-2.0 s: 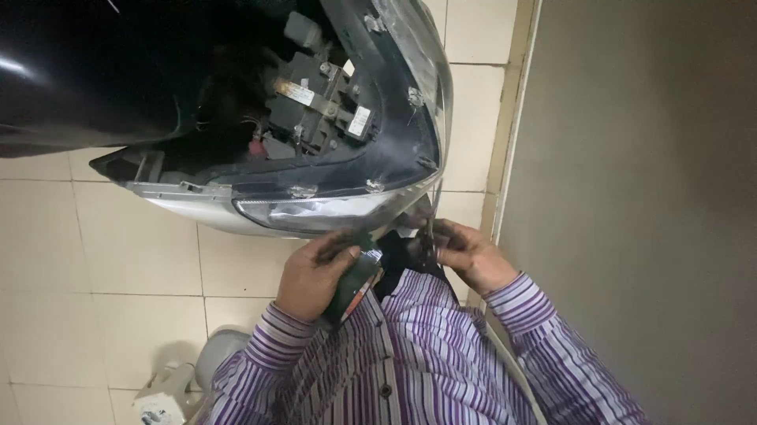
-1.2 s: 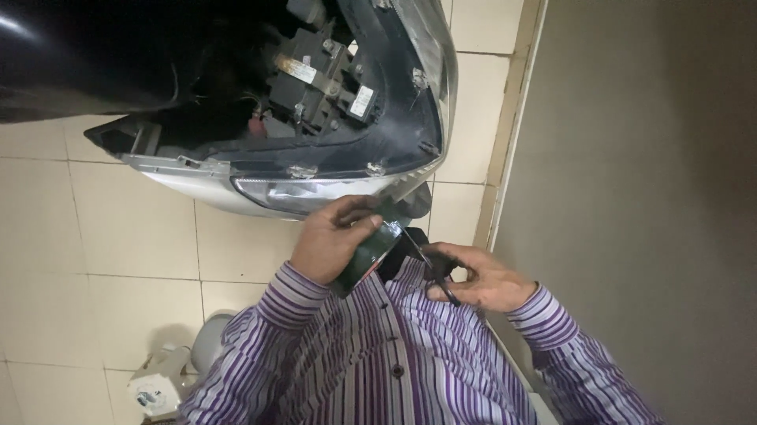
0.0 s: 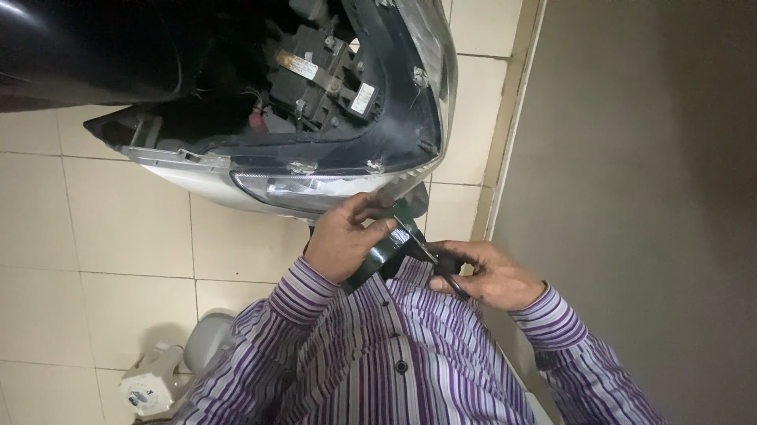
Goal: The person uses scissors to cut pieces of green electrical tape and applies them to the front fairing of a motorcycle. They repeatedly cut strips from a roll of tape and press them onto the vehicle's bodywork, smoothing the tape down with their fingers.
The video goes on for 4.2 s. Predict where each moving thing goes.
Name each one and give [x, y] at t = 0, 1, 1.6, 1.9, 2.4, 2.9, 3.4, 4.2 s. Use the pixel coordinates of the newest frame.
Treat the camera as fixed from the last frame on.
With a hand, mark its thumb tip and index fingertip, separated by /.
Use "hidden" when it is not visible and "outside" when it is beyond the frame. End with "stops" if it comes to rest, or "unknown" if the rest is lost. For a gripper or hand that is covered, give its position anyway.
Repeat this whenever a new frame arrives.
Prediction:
roll of green tape: [377, 250] [385, 251] [389, 259] [388, 261] [390, 267] [394, 269] [376, 239] [276, 63]
black-handled scissors: [434, 261] [442, 264] [438, 266] [434, 264] [439, 276] [441, 277] [461, 259] [481, 249]
left hand: [398, 221]/[393, 199] [405, 222]/[399, 196] [415, 238]/[406, 201] [420, 241]/[411, 208] [417, 231]/[418, 224] [422, 236]/[420, 229] [379, 193]/[380, 188] [344, 91]/[344, 63]
right hand: [428, 285]/[413, 250] [435, 285]/[419, 252] [431, 292]/[423, 273] [423, 297]/[419, 276] [426, 296]/[421, 277] [429, 295]/[427, 276] [452, 283]/[441, 249] [467, 265]/[462, 238]

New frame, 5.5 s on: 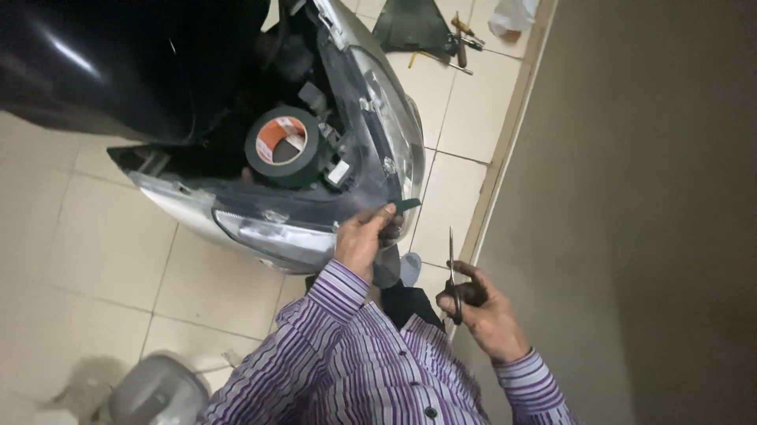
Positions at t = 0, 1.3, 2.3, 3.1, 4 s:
black-handled scissors: [454, 283] [408, 259] [400, 280] [408, 278] [405, 285]
cut strip of green tape: [405, 205] [395, 214] [379, 233] [388, 232] [380, 241]
left hand: [392, 208]/[394, 209] [395, 223]/[383, 218] [377, 235]/[366, 231] [395, 228]/[385, 233] [385, 244]/[376, 252]
right hand: [443, 304]/[446, 267] [401, 278]/[394, 252] [404, 193]/[400, 169] [413, 178]/[405, 160] [420, 158]/[403, 163]

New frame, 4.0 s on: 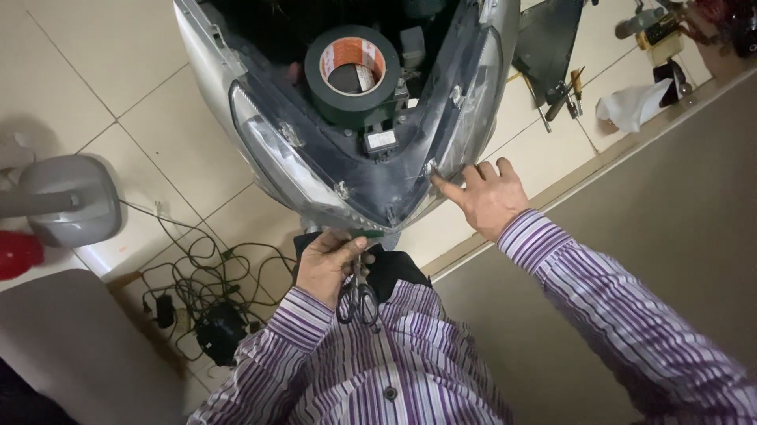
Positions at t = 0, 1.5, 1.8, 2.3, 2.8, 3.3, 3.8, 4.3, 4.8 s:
black-handled scissors: [358, 290] [399, 276] [393, 278] [390, 268] [390, 271] [407, 258] [409, 249] stops
cut strip of green tape: [368, 234] [415, 228] [411, 230] [379, 221] [393, 218] [374, 205] [385, 217] stops
left hand: [369, 241]/[355, 239] [416, 230]/[410, 215] [409, 234]/[402, 223] [390, 218]/[382, 213] [398, 222]/[391, 216] [375, 212]/[368, 206] [386, 214]/[378, 208] stops
right hand: [461, 188]/[442, 180] [429, 226]/[436, 206] [418, 223]/[425, 207] [404, 247]/[395, 241] [385, 276]/[381, 262] [401, 282]/[399, 259] [404, 269]/[405, 238] stops

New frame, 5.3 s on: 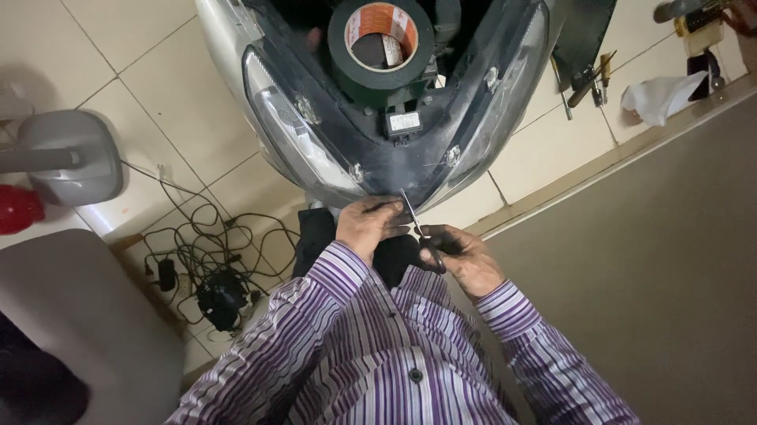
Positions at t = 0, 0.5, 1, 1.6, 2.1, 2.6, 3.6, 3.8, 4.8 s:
black-handled scissors: [423, 236] [422, 231] [423, 227] [422, 212] [425, 212] [423, 211] [444, 166] [442, 168] [433, 155]
cut strip of green tape: [401, 208] [402, 204] [402, 203] [376, 203] [381, 199] [381, 200] [389, 223] [392, 223] [406, 218]
small snippet of green tape: hidden hidden hidden [419, 189] [422, 188] [413, 175] stops
left hand: [403, 204]/[395, 196] [410, 205]/[398, 196] [408, 203]/[400, 194] [399, 199]/[391, 191] [397, 192]/[395, 186] [396, 195]/[393, 186] [399, 214]/[395, 211] [398, 211]/[395, 208] [406, 217]/[406, 211]
right hand: [414, 254]/[418, 228] [416, 247]/[416, 224] [413, 245]/[416, 220] [409, 226]/[421, 189] [413, 225]/[422, 184] [409, 232]/[414, 201] [457, 191]/[455, 186] [465, 187]/[454, 185] [457, 170]/[443, 159]

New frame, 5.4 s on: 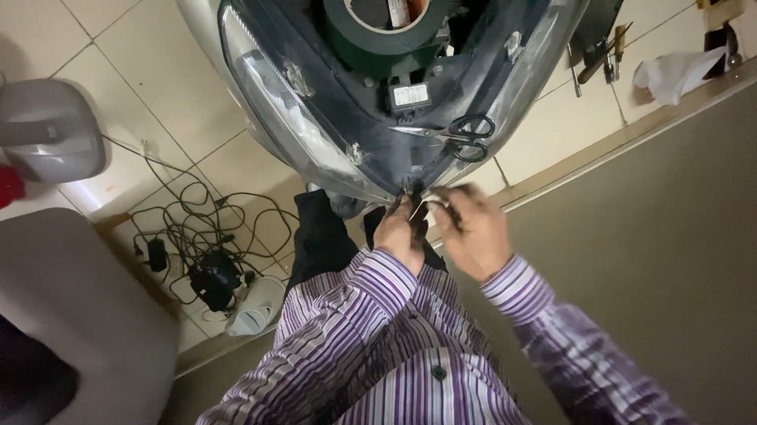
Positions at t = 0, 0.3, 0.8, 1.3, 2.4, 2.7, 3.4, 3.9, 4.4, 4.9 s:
left hand: [407, 197]/[401, 198] [425, 225]/[416, 195] [411, 244]/[411, 201] [404, 198]/[403, 196] [412, 200]/[393, 208] [417, 197]/[395, 208] [404, 196]/[394, 202] [408, 203]/[390, 207] [407, 199]/[394, 204] [404, 189]/[403, 194]
right hand: [433, 204]/[434, 193] [412, 212]/[416, 205] [416, 196]/[420, 198] [395, 233]/[399, 201] [402, 208]/[403, 208] [402, 200]/[401, 202] [407, 202]/[402, 193] [414, 200]/[413, 196] [407, 196]/[401, 193] [405, 197]/[404, 199]

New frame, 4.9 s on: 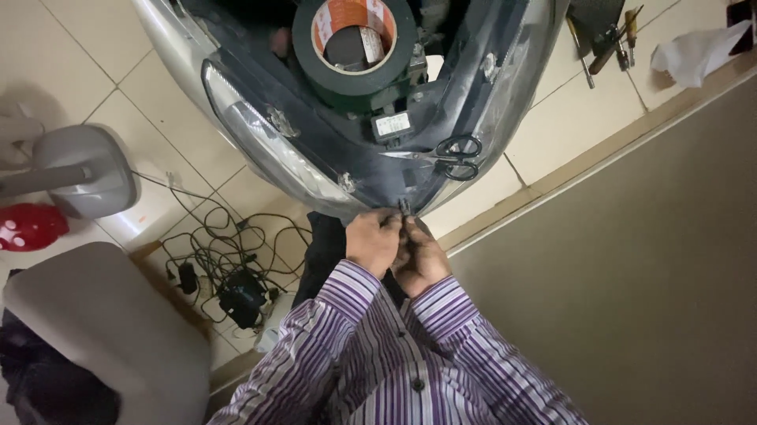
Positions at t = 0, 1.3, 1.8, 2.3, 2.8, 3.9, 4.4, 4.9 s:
cut strip of green tape: [403, 221] [411, 226] [408, 223] [404, 212] [396, 190] [410, 214] [411, 219] [400, 199]
left hand: [401, 213]/[401, 216] [410, 226]/[403, 219] [409, 222]/[401, 215] [401, 206]/[393, 206] [391, 192]/[380, 181] [410, 204]/[402, 196] [410, 212]/[407, 209] [384, 190]/[377, 186]
right hand: [402, 220]/[401, 223] [411, 223]/[410, 219] [406, 221]/[409, 221] [411, 209]/[414, 203] [420, 203]/[413, 187] [417, 209]/[419, 200] [412, 215]/[413, 216] [414, 194]/[420, 194]

